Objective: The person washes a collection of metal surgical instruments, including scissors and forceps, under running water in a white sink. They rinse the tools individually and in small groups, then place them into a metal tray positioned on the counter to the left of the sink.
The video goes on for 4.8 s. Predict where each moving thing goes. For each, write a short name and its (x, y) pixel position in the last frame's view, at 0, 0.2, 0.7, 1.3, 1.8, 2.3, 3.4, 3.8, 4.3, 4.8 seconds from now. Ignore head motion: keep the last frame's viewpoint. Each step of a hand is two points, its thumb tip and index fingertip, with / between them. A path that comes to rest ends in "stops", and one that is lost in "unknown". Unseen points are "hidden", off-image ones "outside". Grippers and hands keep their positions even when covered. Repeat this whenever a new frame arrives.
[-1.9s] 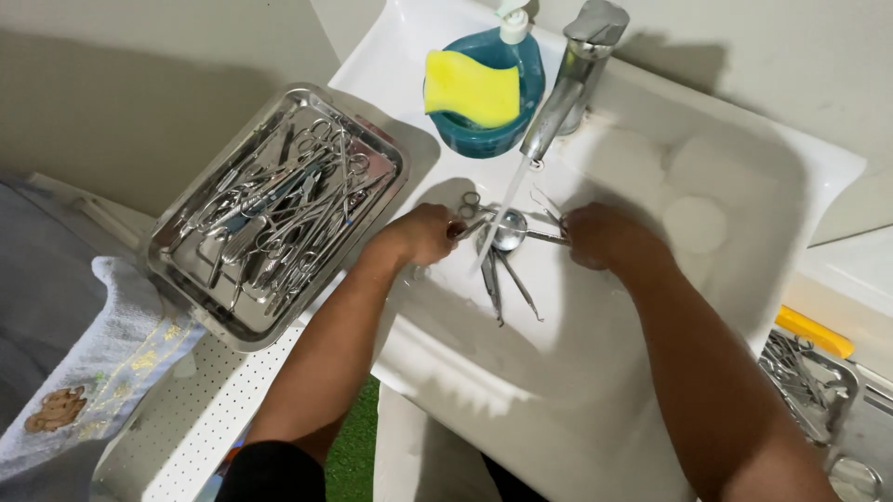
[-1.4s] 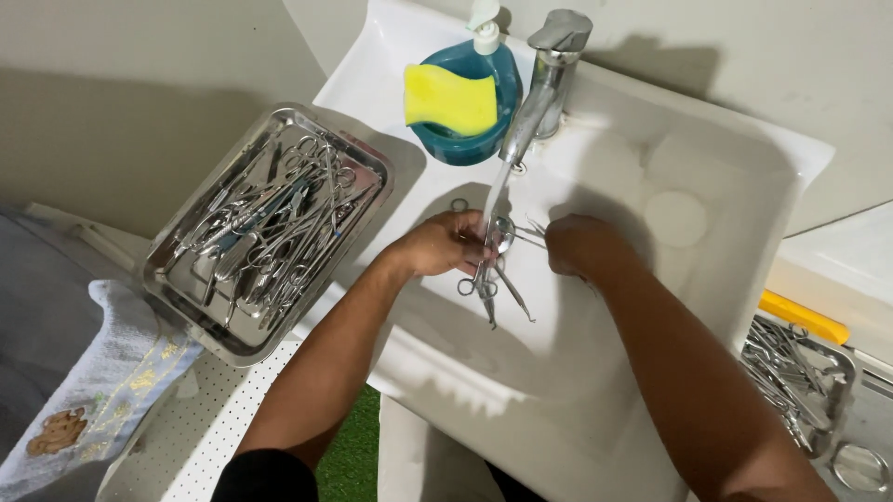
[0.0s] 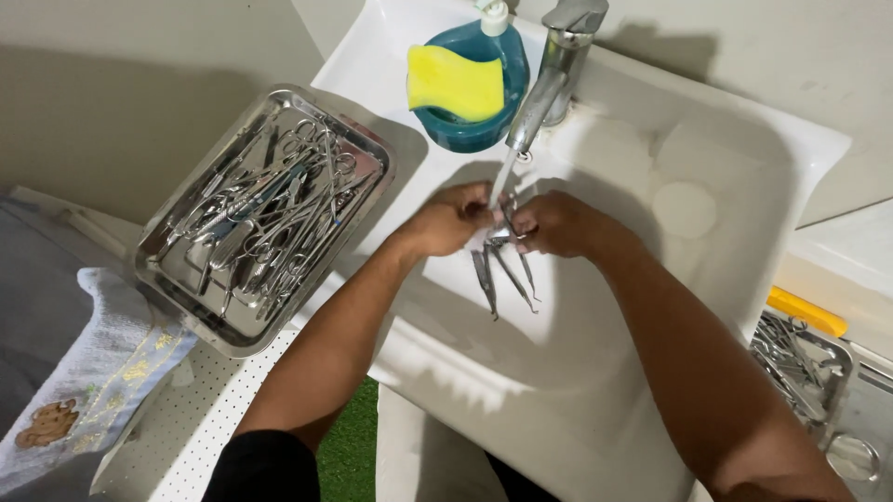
steel ring-handled forceps: (491, 223) (484, 219) (452, 164) (299, 190) (295, 233) stops
small steel scissors: (470, 200) (470, 200) (470, 200) (470, 200) (470, 200) hidden hidden (434, 257) (456, 267) (458, 270)
slim steel probe: (520, 251) (525, 258) (492, 239) (497, 243) (499, 211) (495, 206) (422, 229) (415, 229) (430, 232) (433, 230)
thin steel pick: (515, 280) (515, 280) (515, 280) (515, 280) (515, 280) (515, 280) (520, 313) (518, 320) (500, 303) (497, 275)
thick-handled steel elevator: (484, 280) (484, 280) (484, 280) (484, 280) (484, 280) (484, 280) (498, 294) (504, 300) (485, 289) (491, 285)
left hand: (501, 218)/(505, 210) (499, 192)/(504, 190) (448, 176)/(460, 155) (316, 182)/(321, 164) (355, 169)/(360, 156) (491, 202)/(490, 196) (441, 225)/(440, 220) (444, 255)/(435, 237) (462, 266)/(453, 235) (462, 268)/(455, 238)
right hand: (524, 253)/(528, 243) (494, 247)/(500, 246) (514, 254)/(508, 232) (524, 258)/(517, 251) (499, 253)/(487, 239) (498, 228)/(493, 231) (487, 288)/(507, 281) (506, 306)/(521, 306) (484, 300)/(488, 281) (513, 248)/(499, 223)

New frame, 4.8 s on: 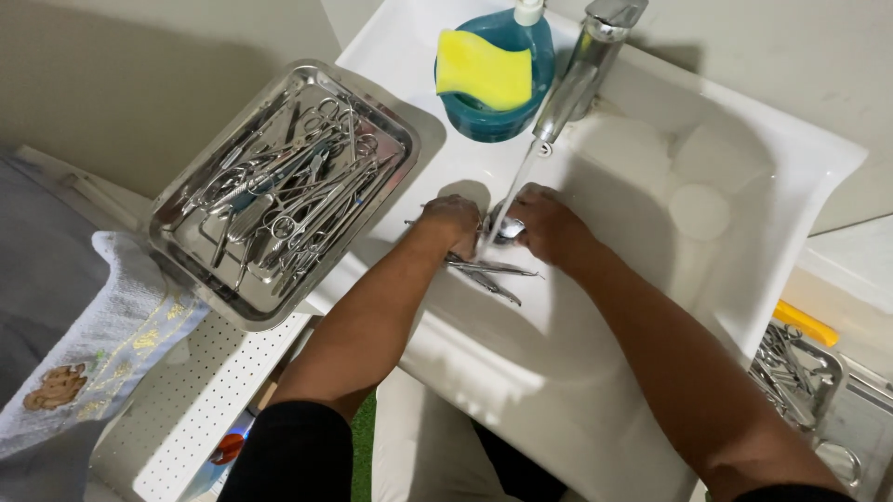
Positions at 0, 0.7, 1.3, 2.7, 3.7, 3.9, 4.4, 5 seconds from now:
small steel scissors: (462, 262) (461, 261) (461, 258) (505, 279) stops
slim steel probe: (440, 220) (439, 218) (439, 211) (498, 187) (520, 215) stops
flat steel scalpel handle: (500, 268) (500, 268) (500, 268) (514, 272) (561, 270) stops
thin steel pick: (502, 271) (502, 271) (502, 271) (524, 280) (578, 286) stops
left hand: (466, 260)/(460, 231) (464, 265)/(456, 234) (463, 259)/(458, 235) (484, 201)/(503, 194) (526, 213)/(529, 205) (527, 225)/(522, 213) (531, 222)/(525, 221) (523, 211)/(523, 208)
right hand: (519, 243)/(506, 217) (513, 243)/(508, 220) (513, 242)/(517, 228) (509, 255)/(510, 255) (538, 218)/(527, 205) (535, 196)/(538, 195) (547, 178)/(538, 181) (542, 191)/(536, 195)

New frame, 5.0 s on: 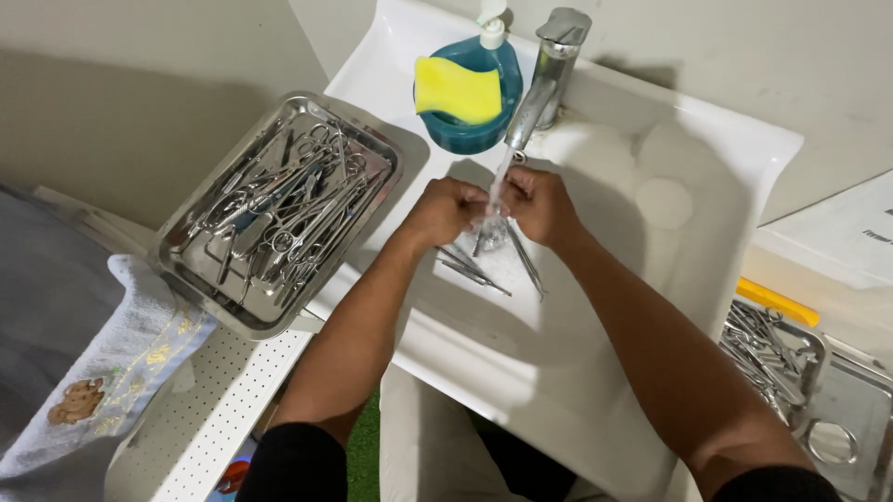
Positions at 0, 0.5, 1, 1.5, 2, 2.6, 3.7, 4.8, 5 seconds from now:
slim steel probe: (488, 216) (490, 213) (492, 226) (480, 213) (370, 168) hidden hidden hidden hidden
flat steel scalpel handle: (525, 258) (525, 258) (525, 258) (525, 258) (523, 239) (521, 217) (496, 210) (478, 223) (415, 195)
left hand: (489, 210)/(489, 208) (484, 237)/(472, 238) (492, 251)/(486, 252) (480, 227)/(474, 222) (377, 179)/(395, 158) (328, 174)/(321, 166) (484, 242)/(473, 239) (455, 239)/(463, 225) (414, 207)/(418, 175)
right hand: (503, 190)/(498, 194) (499, 182)/(498, 188) (493, 210)/(491, 211) (508, 234)/(508, 210) (531, 247)/(527, 229) (530, 236)/(522, 218) (508, 182)/(503, 178) (498, 197)/(498, 175) (507, 252)/(504, 227)

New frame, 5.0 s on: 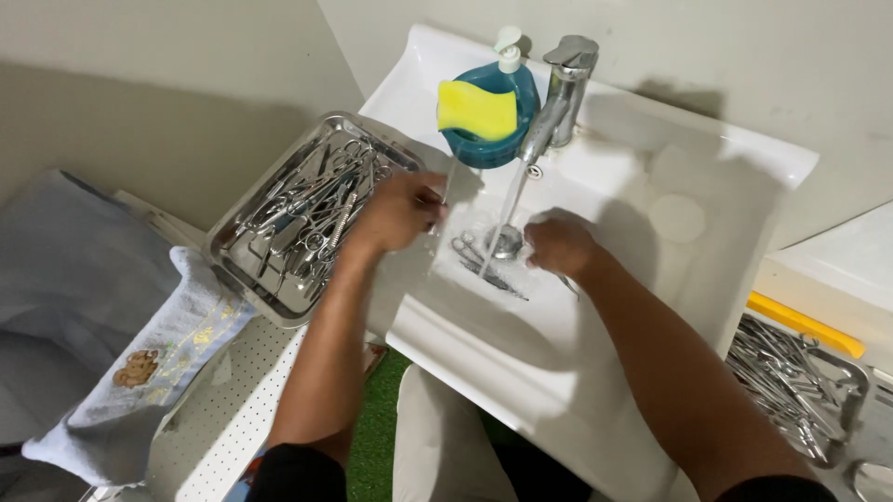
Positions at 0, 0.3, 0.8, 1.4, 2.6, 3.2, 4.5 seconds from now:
flat steel scalpel handle: (442, 199) (340, 192) (356, 222) stops
thin steel pick: (561, 276) (539, 263) (504, 242) (513, 228) (513, 223) (492, 231) (484, 205)
left hand: (442, 213)/(447, 186) (335, 195)/(346, 171) (421, 195)/(424, 180) (508, 248)/(499, 243) (504, 236)/(511, 233) (498, 238)/(504, 230) (486, 205)/(493, 190)
right hand: (529, 262)/(527, 238) (550, 247)/(543, 239) (507, 231)/(500, 225) (515, 211)/(508, 205) (525, 201)/(523, 197) (548, 163)/(566, 105) (573, 110)/(550, 71)

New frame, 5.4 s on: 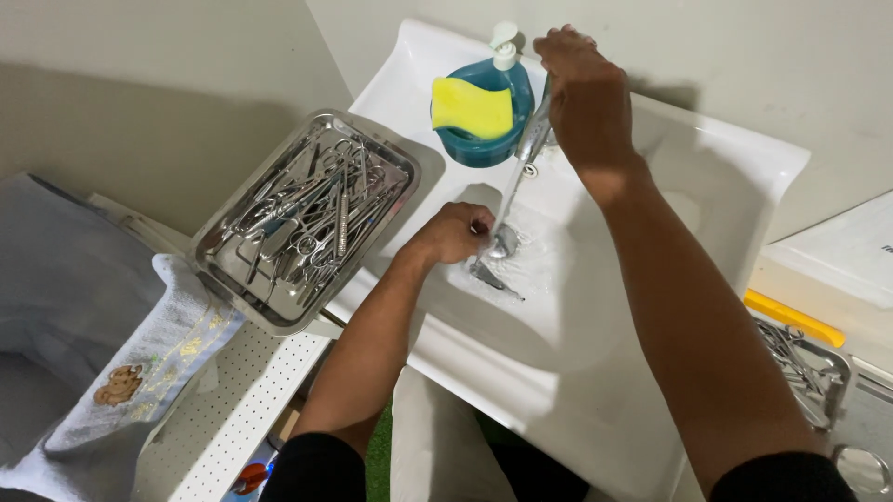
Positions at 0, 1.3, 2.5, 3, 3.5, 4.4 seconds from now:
right hand: (558, 61)/(540, 40) (552, 76)/(532, 61) stops

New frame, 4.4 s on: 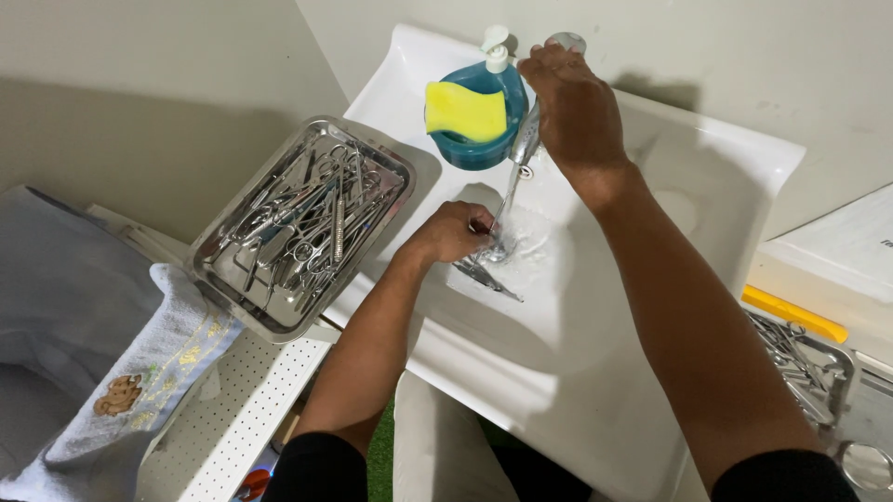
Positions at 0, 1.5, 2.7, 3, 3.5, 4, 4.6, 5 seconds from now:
thin steel pick: (490, 237) (318, 191) hidden hidden hidden hidden hidden hidden
thick-handled steel elevator: (488, 280) (483, 274) (506, 206) (508, 208) (502, 220) (414, 160) (328, 192) hidden
hooked steel scaler: hidden hidden (505, 288) (505, 288) (505, 288) (485, 278) (486, 254) (490, 237)
left hand: (489, 243)/(489, 231) (334, 204)/(330, 184) (501, 227)/(493, 224) (500, 213)/(492, 198) (507, 205)/(507, 191) (438, 154)/(443, 135) (349, 190)/(346, 181) (450, 206)/(447, 192)
right hand: (548, 78)/(525, 65) (491, 274)/(484, 265) (507, 204)/(513, 209) (526, 222)/(532, 215) (509, 247)/(516, 238) (478, 292)/(495, 281) (506, 269)/(506, 268) (493, 239)/(490, 238)

